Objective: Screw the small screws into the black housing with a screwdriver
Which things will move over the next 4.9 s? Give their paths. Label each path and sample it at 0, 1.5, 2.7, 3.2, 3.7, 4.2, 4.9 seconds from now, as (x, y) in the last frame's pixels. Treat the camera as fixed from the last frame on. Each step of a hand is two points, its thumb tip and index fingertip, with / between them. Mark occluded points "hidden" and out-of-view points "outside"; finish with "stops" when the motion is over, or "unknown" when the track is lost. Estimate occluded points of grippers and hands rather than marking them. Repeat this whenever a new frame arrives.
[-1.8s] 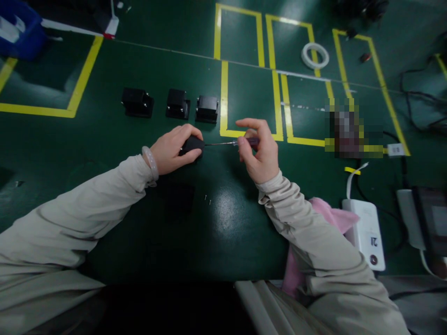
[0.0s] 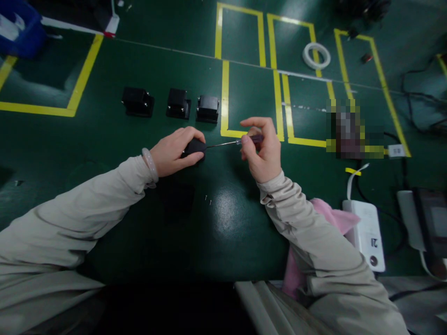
right hand: (242, 136)/(240, 126) (243, 134)/(237, 129) (243, 133)/(235, 136) (242, 132)/(236, 134) (243, 133)/(235, 132) (242, 136)/(238, 128) (243, 134)/(239, 129)

